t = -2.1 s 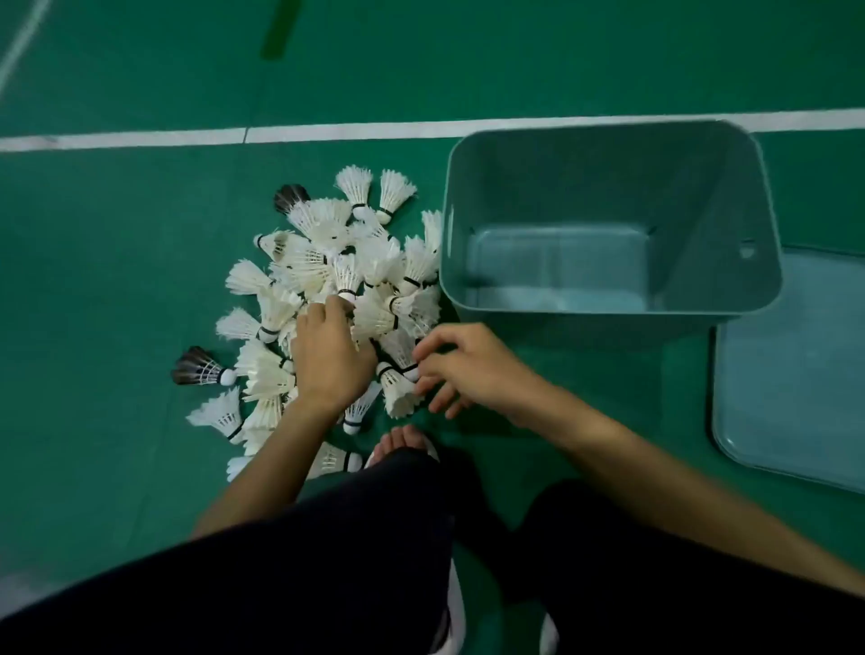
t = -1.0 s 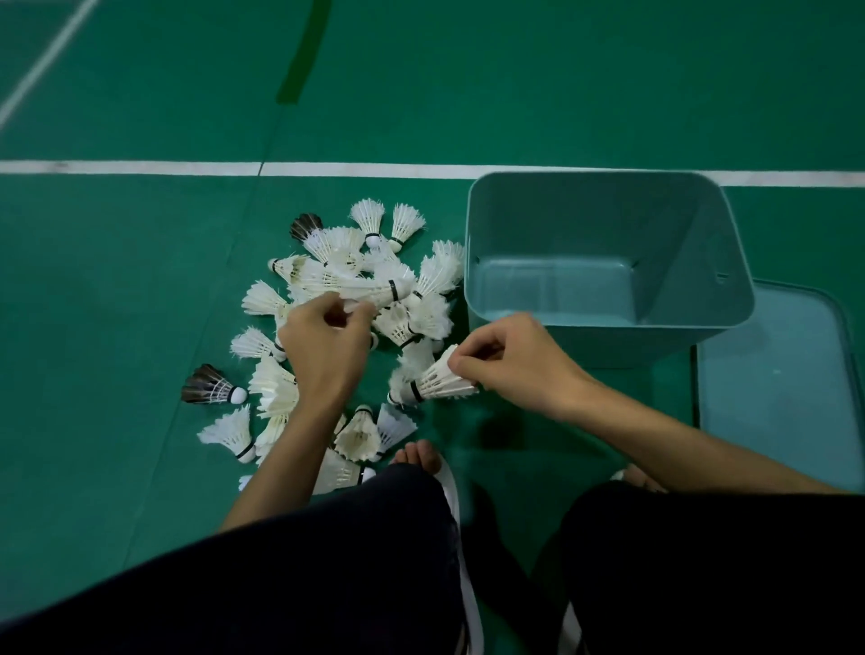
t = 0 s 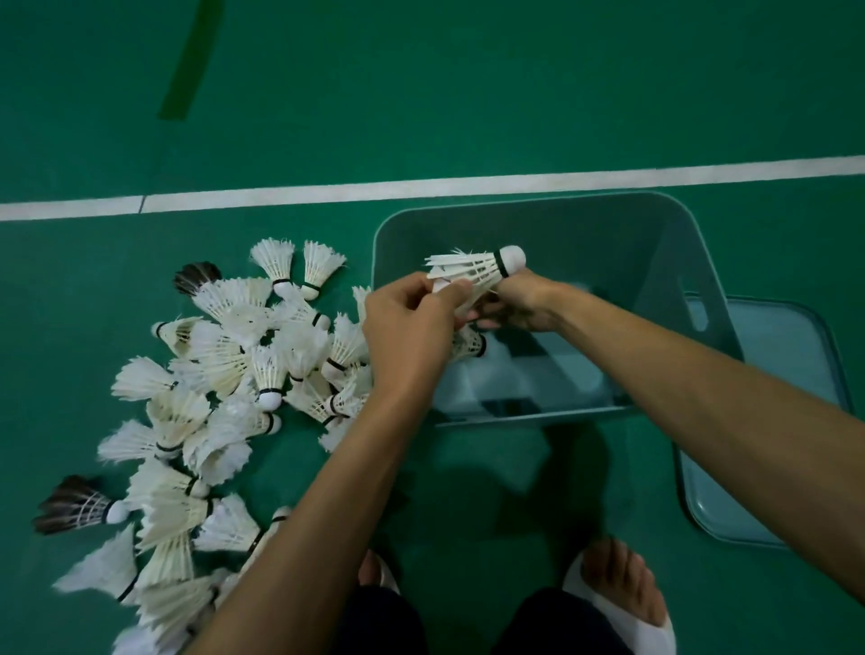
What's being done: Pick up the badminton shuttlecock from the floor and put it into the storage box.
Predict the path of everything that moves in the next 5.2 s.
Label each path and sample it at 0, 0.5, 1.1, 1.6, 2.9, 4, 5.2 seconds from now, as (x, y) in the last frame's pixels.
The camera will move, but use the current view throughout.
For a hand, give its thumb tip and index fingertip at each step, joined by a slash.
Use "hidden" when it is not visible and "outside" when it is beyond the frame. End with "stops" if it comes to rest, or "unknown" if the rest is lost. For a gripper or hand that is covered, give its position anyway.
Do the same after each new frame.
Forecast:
white feather shuttlecock: (480, 267) (512, 260) (489, 374) (476, 387) (474, 302) (484, 319) (484, 319)
white feather shuttlecock: (440, 341) (497, 335) (536, 313) (471, 299) hidden (456, 335) (456, 335)
white feather shuttlecock: hidden hidden hidden hidden hidden (341, 501) (498, 414)
left hand: (462, 285)/(460, 310) (497, 281)/(501, 283) (472, 346)/(465, 349) (453, 363)/(462, 359) (460, 324)/(462, 314) (312, 549)/(298, 520) (325, 392)/(291, 384)
right hand: (477, 293)/(459, 298) (524, 352)/(486, 306) (523, 281)/(538, 289) (457, 279)/(478, 284) (480, 303)/(483, 296) (364, 503)/(346, 479) (534, 376)/(544, 358)

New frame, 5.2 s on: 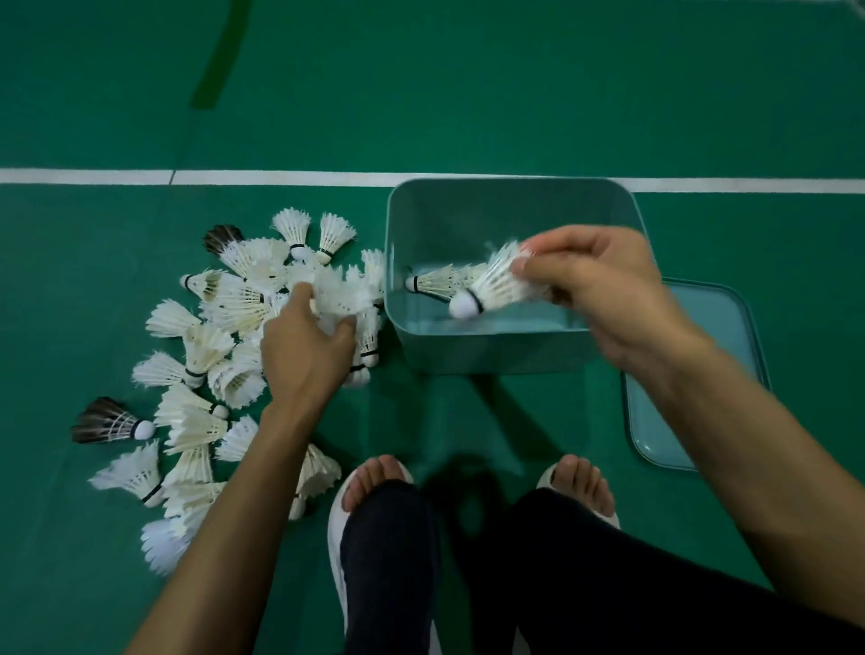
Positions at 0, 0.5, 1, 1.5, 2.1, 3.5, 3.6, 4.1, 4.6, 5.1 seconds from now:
white feather shuttlecock: (489, 286) (525, 273) hidden hidden (489, 274) stops
white feather shuttlecock: (342, 293) (478, 207) (482, 277) (518, 284) (514, 274) hidden hidden (507, 273) stops
bluish-white shuttlecock: hidden hidden (456, 332) (464, 327) (473, 322) (507, 263) (516, 261) (529, 272) stops
left hand: (350, 312)/(323, 305) (485, 220)/(461, 206) (480, 298)/(460, 286) (518, 302)/(501, 285) (505, 330)/(466, 305) (517, 292)/(499, 261) (513, 287)/(494, 260) (469, 286)/(443, 266) (462, 272)/(465, 260) (351, 275)/(353, 261)
right hand: (513, 272)/(521, 258) (536, 255)/(551, 256) (492, 261)/(509, 250) (511, 281)/(513, 282) (530, 264)/(526, 262) (516, 285)/(518, 284) (534, 269)/(534, 272) (535, 267)/(532, 264) (549, 246)/(547, 252) (431, 263)/(423, 276)

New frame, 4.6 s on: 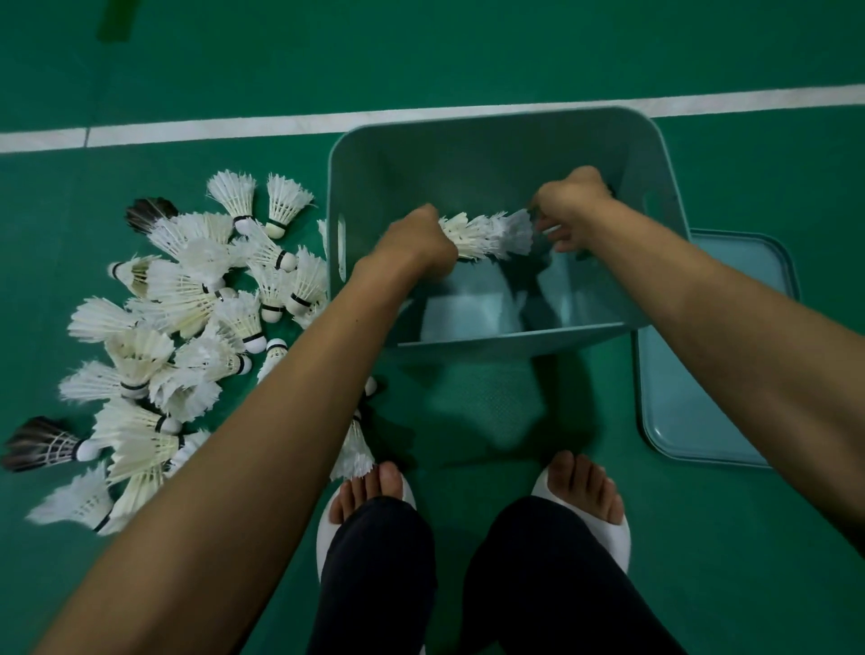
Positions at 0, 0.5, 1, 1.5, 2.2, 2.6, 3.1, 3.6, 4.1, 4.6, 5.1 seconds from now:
white feather shuttlecock: (353, 450) (353, 450) (353, 450) (323, 449) (381, 404) (412, 409) (505, 278) (542, 228) (535, 236) stops
white feather shuttlecock: hidden (311, 411) (311, 411) (311, 411) (342, 398) (359, 430) (343, 435) (469, 277) (486, 256) (483, 271) (551, 211)
white feather shuttlecock: hidden hidden hidden hidden hidden (341, 413) (300, 363) hidden hidden hidden (460, 278)
left hand: (433, 245)/(438, 226) (264, 279)/(264, 259) (341, 398)/(326, 364) (333, 395)/(308, 344) (349, 395)/(322, 361) (389, 408)/(346, 391) (424, 335)/(354, 325) (482, 283)/(434, 269) (490, 267)/(447, 253) (513, 243)/(475, 266) (449, 300)/(441, 283)
right hand: (542, 202)/(539, 210) (363, 263)/(350, 284) (365, 433)/(350, 426) (316, 471)/(331, 426) (393, 390)/(386, 405) (406, 397)/(400, 398) (535, 276)/(525, 255) (563, 213)/(572, 202) (538, 219)/(538, 213) (504, 283)/(479, 227) (588, 221)/(584, 217)

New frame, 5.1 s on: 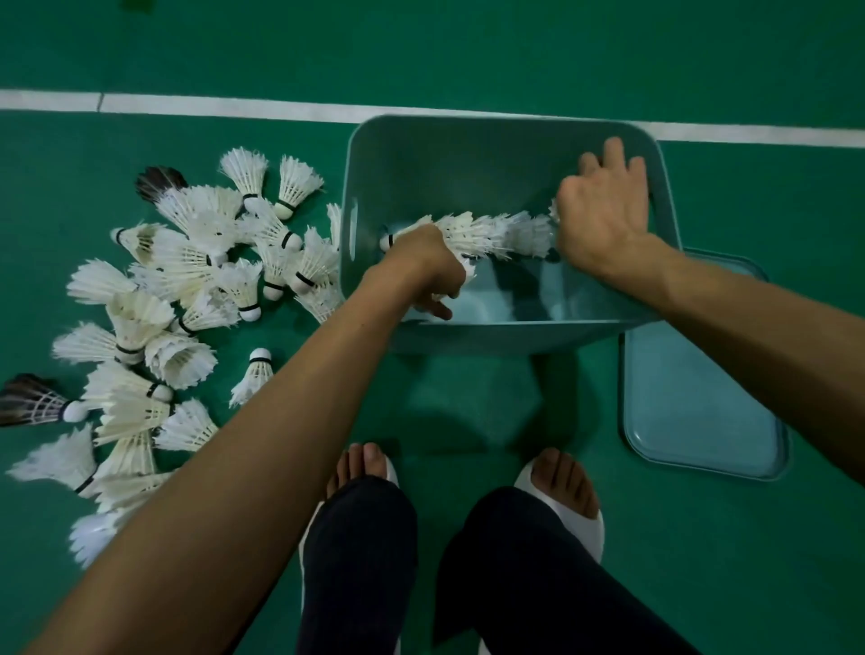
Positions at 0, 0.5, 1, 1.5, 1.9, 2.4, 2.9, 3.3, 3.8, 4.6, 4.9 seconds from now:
white feather shuttlecock: (556, 212) (552, 222) (549, 231) (545, 238) (554, 242) stops
white feather shuttlecock: (464, 269) (451, 296) (441, 293) (445, 280) (457, 281) (413, 284) (405, 282) (405, 282) (405, 282) hidden hidden
white feather shuttlecock: hidden hidden hidden hidden hidden hidden hidden hidden (272, 205) (488, 242) (459, 269)
frayed white feather shuttlecock: hidden hidden hidden hidden hidden hidden hidden hidden (245, 211) (453, 178) (424, 177)
white feather shuttlecock: hidden hidden hidden hidden hidden hidden (324, 314) (311, 307) (289, 295) (443, 273) (434, 273)
left hand: (450, 291)/(444, 274) (456, 308)/(436, 274) (441, 301)/(425, 271) (422, 290)/(427, 264) (446, 275)/(430, 255) (423, 162)/(432, 145) (273, 263)/(257, 241) (351, 287)/(318, 282) (267, 231)/(256, 238) (460, 206)/(449, 221) (430, 202)/(414, 219)
right hand: (588, 227)/(584, 223) (592, 229)/(589, 210) (577, 223)/(578, 219) (582, 230)/(588, 219) (471, 287)/(457, 277) (438, 284)/(438, 285) (445, 249)/(444, 256) (339, 281)/(291, 292) (430, 213)/(391, 208) (499, 259)/(515, 259) (473, 266)/(473, 269)

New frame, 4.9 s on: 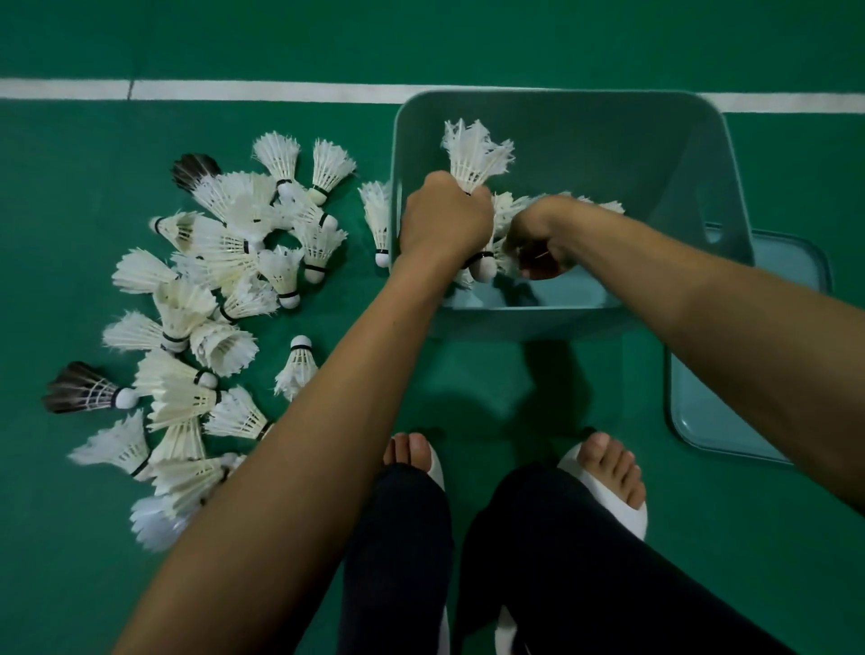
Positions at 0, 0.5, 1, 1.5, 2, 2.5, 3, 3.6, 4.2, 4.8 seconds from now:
frayed white feather shuttlecock: (474, 155) (497, 200) (522, 202) (564, 239) (512, 250) (510, 261) stops
white feather shuttlecock: (484, 257) (475, 286) (489, 285) (467, 293) (468, 288) (471, 274) (567, 251) (530, 253) (538, 258) (538, 258)
left hand: (477, 182)/(459, 200) (502, 224)/(476, 243) (521, 227)/(495, 238) (467, 257)/(454, 221) (465, 252)/(466, 256) (552, 246)/(496, 201) (515, 259)/(497, 212) (460, 249)/(473, 239) (466, 219)/(477, 175) (287, 353)/(254, 361)
right hand: (515, 249)/(517, 252) (525, 238)/(526, 244) (534, 179)/(542, 193) (587, 226)/(587, 229) (525, 245)/(522, 247) (527, 195)/(531, 210) (563, 235)/(578, 232) (539, 247)/(544, 237) (561, 156)/(570, 156) (326, 409)/(336, 405)

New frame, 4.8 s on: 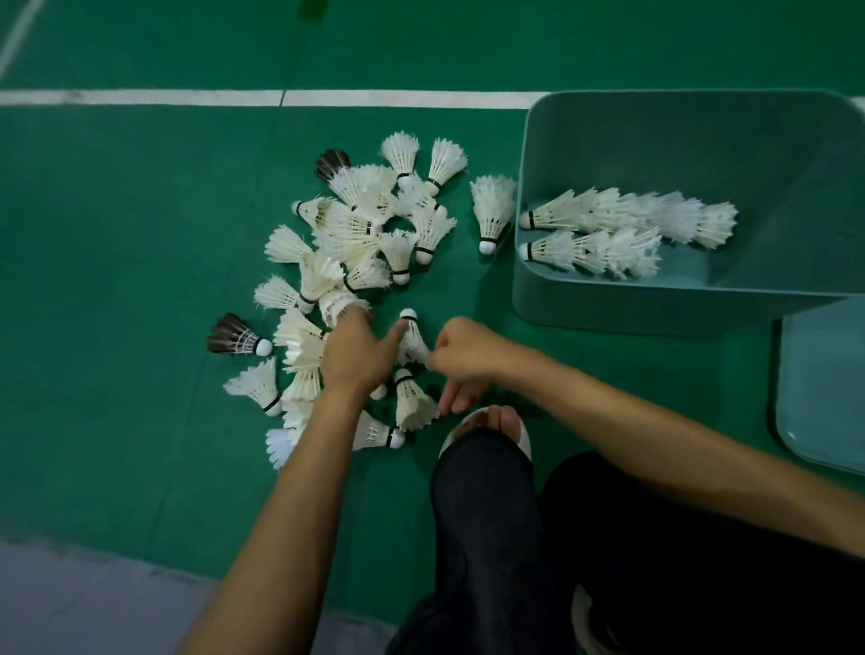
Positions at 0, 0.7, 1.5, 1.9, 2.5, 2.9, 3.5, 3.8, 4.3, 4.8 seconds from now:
cream feather shuttlecock: (412, 401) (416, 403) (514, 195) (727, 191) (664, 251) (662, 257) stops
white feather shuttlecock: hidden hidden (462, 238) (513, 233) (580, 228) (619, 225) (638, 235) (715, 248) (692, 250) (686, 258)
white feather shuttlecock: (411, 338) (392, 354) (442, 187) (635, 143) (617, 188) (646, 169) (660, 169) (633, 172) (615, 213) (636, 212)
left hand: (405, 318)/(373, 324) (410, 350)/(390, 348) (463, 184)/(450, 190) (655, 150)/(630, 142) (635, 193)/(609, 196) (663, 168)/(634, 182) (673, 174)/(655, 187) (650, 164)/(632, 174) (612, 205)/(601, 208) (613, 211)/(612, 208)
right hand: (438, 367)/(444, 367) (427, 386)/(426, 388) (493, 201)/(528, 173) (764, 177)/(767, 166) (681, 253)/(688, 245) (695, 211)/(705, 216) (653, 234)/(657, 210) (728, 225)/(746, 221) (723, 244)/(719, 243) (691, 240)/(701, 246)

